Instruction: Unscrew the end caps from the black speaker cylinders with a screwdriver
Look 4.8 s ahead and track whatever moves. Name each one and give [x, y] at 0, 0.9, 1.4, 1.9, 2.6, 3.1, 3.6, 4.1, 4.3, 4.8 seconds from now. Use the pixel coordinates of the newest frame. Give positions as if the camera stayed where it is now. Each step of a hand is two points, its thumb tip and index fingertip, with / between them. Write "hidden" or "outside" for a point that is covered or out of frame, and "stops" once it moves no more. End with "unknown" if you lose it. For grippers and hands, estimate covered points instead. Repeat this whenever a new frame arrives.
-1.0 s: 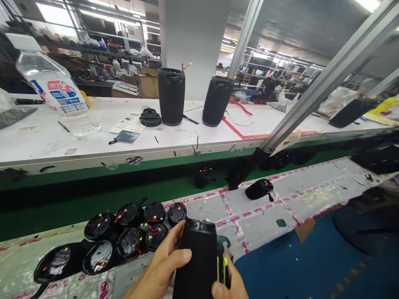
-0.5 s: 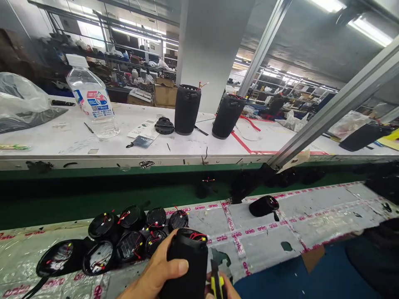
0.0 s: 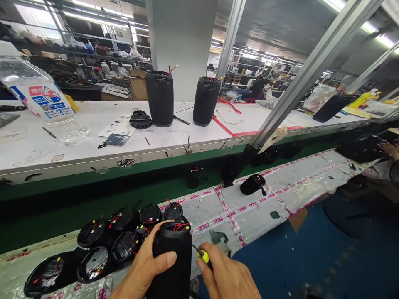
yellow and black screwdriver: hidden [193, 255] [185, 250] [185, 253] [185, 258] [182, 262] stops
black speaker cylinder: [171, 262] [168, 259] [165, 256] [152, 261] [156, 269] [154, 271] stops
left hand: [176, 251]/[175, 224] [178, 247]/[167, 219] [173, 240]/[163, 218] [162, 243]/[157, 217] [164, 267]/[164, 224] [159, 270]/[159, 227] [158, 270]/[157, 228] [157, 270]/[156, 228] [159, 270]/[159, 228] [158, 274]/[160, 229]

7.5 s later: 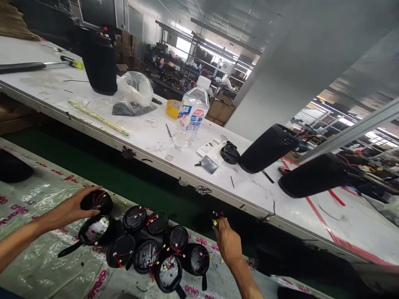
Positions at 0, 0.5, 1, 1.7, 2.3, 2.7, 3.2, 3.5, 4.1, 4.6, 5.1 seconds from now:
yellow and black screwdriver: [215, 223] outside outside outside outside outside outside outside outside outside outside
black speaker cylinder: [218, 218] [246, 280] outside outside outside outside outside outside outside outside outside
right hand: [217, 226]/[215, 222] outside/[271, 290] outside outside outside outside outside outside outside outside outside

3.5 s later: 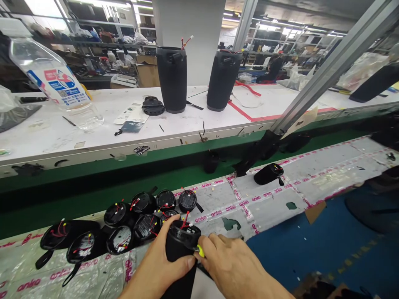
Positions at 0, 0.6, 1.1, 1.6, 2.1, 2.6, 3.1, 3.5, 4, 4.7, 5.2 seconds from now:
yellow and black screwdriver: [200, 250] [202, 249] [211, 241] [202, 248] [207, 247] [204, 249] [202, 248] [217, 244] [199, 245] [201, 244] [200, 248]
black speaker cylinder: [180, 259] [181, 261] [174, 260] [174, 261] [177, 259] [179, 258] [178, 259] [173, 258] [170, 259] [172, 260] [175, 261]
left hand: [190, 257]/[181, 216] [186, 256]/[178, 216] [179, 249]/[187, 223] [184, 255]/[186, 224] [190, 253]/[189, 225] [193, 256]/[187, 222] [188, 251]/[178, 215] [173, 239]/[182, 220] [176, 245]/[180, 216] [180, 246]/[182, 217] [183, 251]/[179, 218]
right hand: [202, 251]/[203, 252] [206, 254]/[205, 256] [209, 247]/[207, 248] [202, 249]/[201, 250] [203, 248]/[203, 248] [203, 247]/[203, 250] [206, 251]/[203, 251] [212, 243]/[209, 246] [201, 248]/[198, 247] [202, 246]/[200, 245] [199, 250]/[202, 251]

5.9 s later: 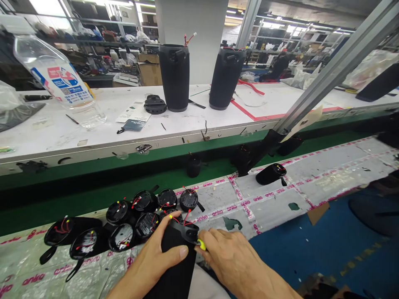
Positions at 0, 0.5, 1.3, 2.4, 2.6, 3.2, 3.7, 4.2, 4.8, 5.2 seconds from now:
yellow and black screwdriver: [201, 244] [201, 248] [189, 243] [216, 229] [199, 238] [189, 244] [188, 247] [202, 239] [190, 246] [189, 246]
black speaker cylinder: [175, 258] [175, 261] [169, 256] [167, 254] [170, 253] [169, 252] [169, 253] [171, 254] [171, 258] [169, 257]
left hand: [185, 244]/[180, 212] [185, 246]/[178, 216] [175, 237]/[175, 214] [164, 228]/[171, 212] [169, 229]/[170, 211] [173, 232]/[163, 211] [174, 239]/[165, 212] [169, 226]/[167, 214] [174, 230]/[170, 213] [174, 233]/[167, 213]
right hand: [200, 247]/[202, 247] [205, 249]/[204, 251] [191, 248]/[197, 248] [213, 233]/[208, 231] [198, 242]/[195, 244] [189, 249]/[190, 252] [189, 251]/[190, 253] [198, 243]/[194, 241] [190, 250]/[191, 256] [188, 252]/[190, 257]

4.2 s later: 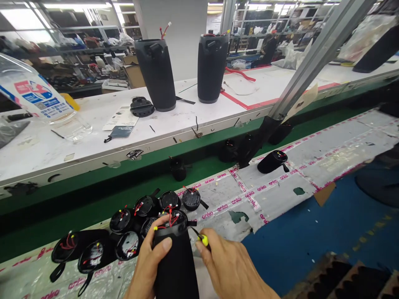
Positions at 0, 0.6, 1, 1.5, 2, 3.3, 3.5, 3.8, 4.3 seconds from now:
yellow and black screwdriver: [204, 240] [194, 248] [193, 248] [192, 247] [207, 252] [204, 242] [199, 239] [213, 224] [207, 232]
black speaker cylinder: [175, 259] [175, 263] [173, 263] [174, 262] [163, 261] [181, 266] [176, 264] [172, 262] [171, 261]
left hand: [169, 232]/[168, 218] [174, 236]/[170, 217] [175, 237]/[168, 217] [180, 242]/[170, 221] [163, 228]/[159, 217] [188, 251]/[187, 223] [187, 246]/[183, 222] [173, 233]/[176, 217] [167, 229]/[172, 215]
right hand: [200, 245]/[197, 243] [195, 252]/[196, 258] [193, 254]/[195, 259] [193, 251]/[194, 253] [204, 258]/[206, 263] [208, 241]/[209, 246] [198, 242]/[201, 245] [207, 224]/[204, 226] [203, 237]/[201, 231]

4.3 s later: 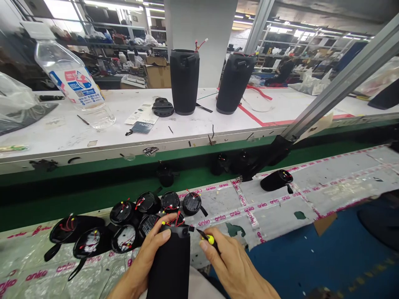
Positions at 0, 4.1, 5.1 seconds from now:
yellow and black screwdriver: [210, 239] hidden [217, 255]
black speaker cylinder: [170, 262] [205, 228] [205, 228]
black speaker cylinder: [165, 174] [187, 245] [191, 261]
left hand: [171, 228]/[175, 215] [196, 235]/[186, 203] [200, 257]/[194, 218]

